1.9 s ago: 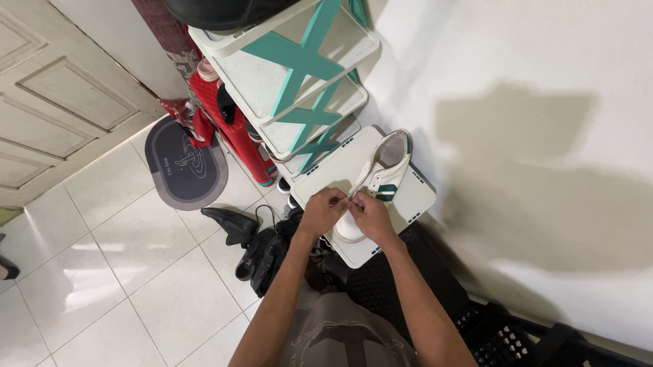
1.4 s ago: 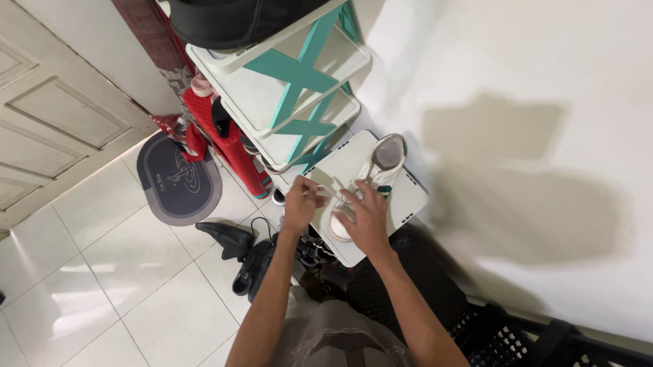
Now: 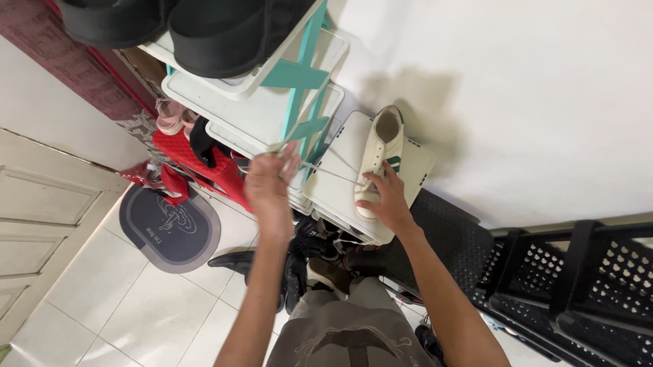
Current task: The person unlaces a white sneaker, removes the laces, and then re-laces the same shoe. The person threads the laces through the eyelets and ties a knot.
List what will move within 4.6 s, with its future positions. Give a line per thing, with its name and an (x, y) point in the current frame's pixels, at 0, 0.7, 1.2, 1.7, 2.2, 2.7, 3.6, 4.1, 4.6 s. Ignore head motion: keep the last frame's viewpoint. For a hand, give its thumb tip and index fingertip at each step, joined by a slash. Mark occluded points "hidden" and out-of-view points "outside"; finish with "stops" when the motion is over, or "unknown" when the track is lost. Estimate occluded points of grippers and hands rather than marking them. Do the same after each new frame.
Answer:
white shoelace: (332, 175) (302, 188) (356, 186) (367, 186) (371, 196) (351, 279) (410, 331) (412, 343) (390, 327)
left hand: (270, 161)/(282, 162) (217, 202)/(218, 198) (323, 196)/(317, 196) (336, 201)/(333, 211) (322, 230)/(323, 241) (371, 344)/(373, 347) outside outside outside
right hand: (359, 204)/(365, 175) (360, 205)/(366, 176) (413, 170)/(407, 175) (397, 204)/(403, 198) (419, 201)/(414, 193) (419, 294)/(409, 293) outside/(418, 358) outside (423, 350)/(412, 345)

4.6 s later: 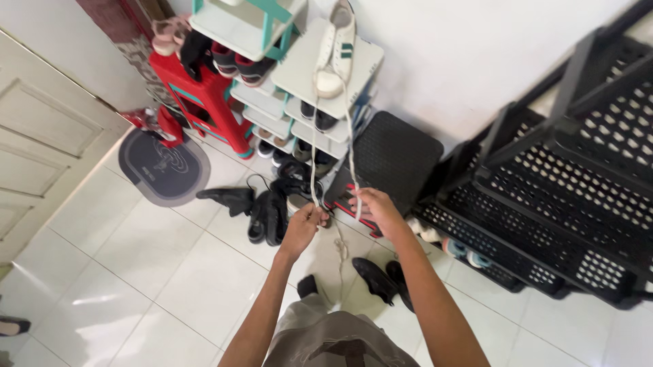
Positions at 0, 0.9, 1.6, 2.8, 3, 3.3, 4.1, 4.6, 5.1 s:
white sneaker with green stripes: (336, 51) (336, 51) (345, 44) (349, 41) (347, 36) (346, 46) stops
white shoelace: (332, 168) (315, 71) (329, 60) (347, 67) (357, 47) (368, 44) (341, 73) (344, 57) (342, 70)
left hand: (319, 208)/(323, 218) (298, 85)/(295, 83) (325, 59)/(323, 57) (338, 51)/(341, 55) (347, 61)/(353, 61) (329, 49)/(336, 54) (270, 65)/(271, 77) (326, 32)/(330, 23) (332, 60)/(329, 60)
right hand: (360, 192)/(352, 194) (343, 89)/(351, 75) (331, 67)/(328, 44) (353, 60)/(352, 71) (356, 26)/(347, 34) outside/(359, 6) (388, 62)/(380, 70) (346, 46)/(340, 55) (348, 47)/(346, 52)

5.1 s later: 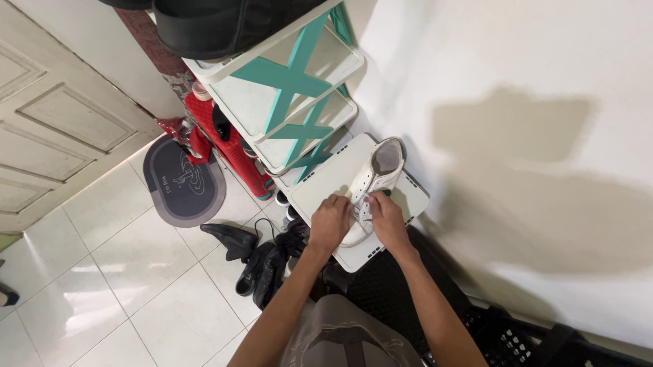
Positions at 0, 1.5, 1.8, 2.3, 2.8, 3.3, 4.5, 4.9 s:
white shoelace: (357, 220) (342, 205) (354, 211) (358, 210) (347, 201) (349, 198) (327, 204) (333, 199)
left hand: (350, 207)/(347, 204) (293, 169)/(283, 154) (349, 204)/(346, 196) (348, 195)/(348, 187) (323, 184)/(323, 170) (319, 181)/(318, 172) (308, 226)/(306, 224) (264, 188)/(261, 195)
right hand: (370, 199)/(368, 198) (370, 209)/(354, 190) (371, 210)/(355, 190) (371, 205)/(354, 188) (371, 202)/(354, 188) (370, 199)/(355, 187) (341, 221)/(330, 221) (331, 250)/(332, 264)

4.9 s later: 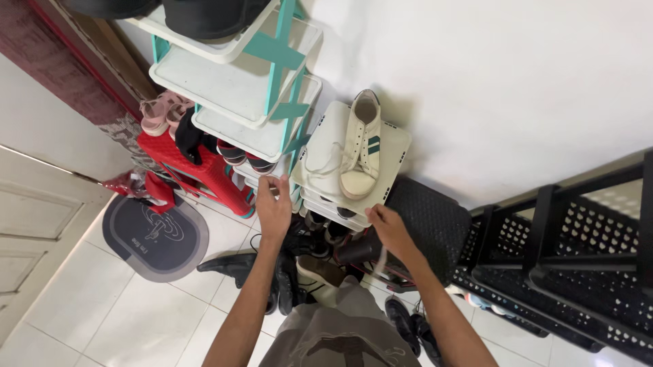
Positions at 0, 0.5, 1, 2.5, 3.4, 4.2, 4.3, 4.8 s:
white shoelace: (348, 165) (352, 168) (355, 170) (368, 147) (361, 155) (374, 156) stops
left hand: (284, 179)/(283, 187) (350, 204)/(350, 207) (345, 173)/(341, 175) (390, 156)/(386, 150) (366, 157)/(365, 158) (373, 156)/(373, 153) (372, 158)/(374, 154) (371, 162)/(372, 155)
right hand: (367, 209)/(371, 223) (360, 195)/(360, 205) (365, 184)/(365, 189) (388, 160)/(390, 165) (374, 146)/(379, 132) (379, 150)/(381, 130) stops

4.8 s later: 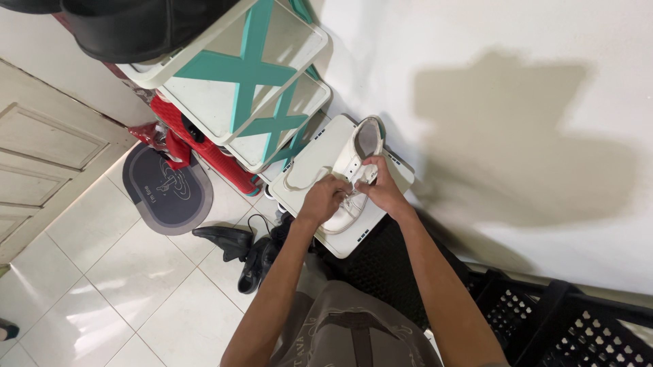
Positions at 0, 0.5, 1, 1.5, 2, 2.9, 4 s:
white shoelace: (347, 194) (341, 190) (332, 196) (332, 191) (328, 190) (332, 187) (321, 190)
left hand: (345, 195)/(349, 188) (338, 198)/(343, 188) (345, 228)/(348, 211) (330, 219)/(329, 202) (328, 219)/(327, 200) (324, 221)/(327, 204) (313, 219)/(323, 208)
right hand: (356, 185)/(364, 164) (370, 181)/(371, 159) (353, 207)/(361, 205) (353, 203)/(355, 203) (366, 171)/(370, 182) (407, 194)/(419, 193) (391, 210)/(400, 213)

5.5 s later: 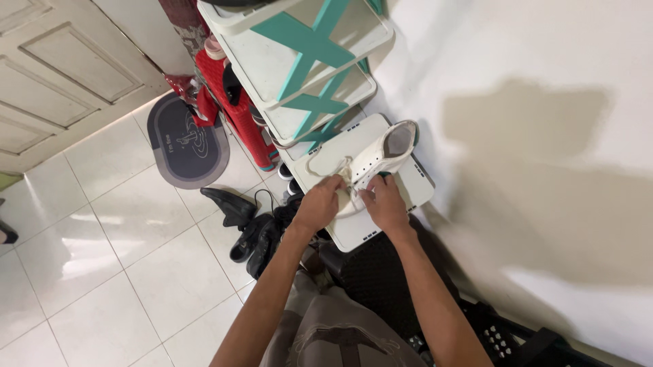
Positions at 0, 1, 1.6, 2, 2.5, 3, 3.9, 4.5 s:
white shoelace: (348, 181) (356, 188) (350, 181) (352, 183) (341, 171) (339, 169) (350, 175) (350, 171)
left hand: (338, 196)/(342, 192) (353, 179)/(352, 170) (345, 172)/(347, 168) (352, 171)/(352, 169) (308, 151)/(309, 151) (344, 174)/(345, 165) (339, 163)/(336, 160) (345, 169)/(346, 163)
right hand: (359, 195)/(371, 191) (374, 176)/(375, 171) (355, 180)/(364, 174) (355, 176)/(364, 170) (357, 174)/(362, 166) (345, 183)/(354, 160) (345, 188)/(361, 161) (342, 190)/(358, 159)

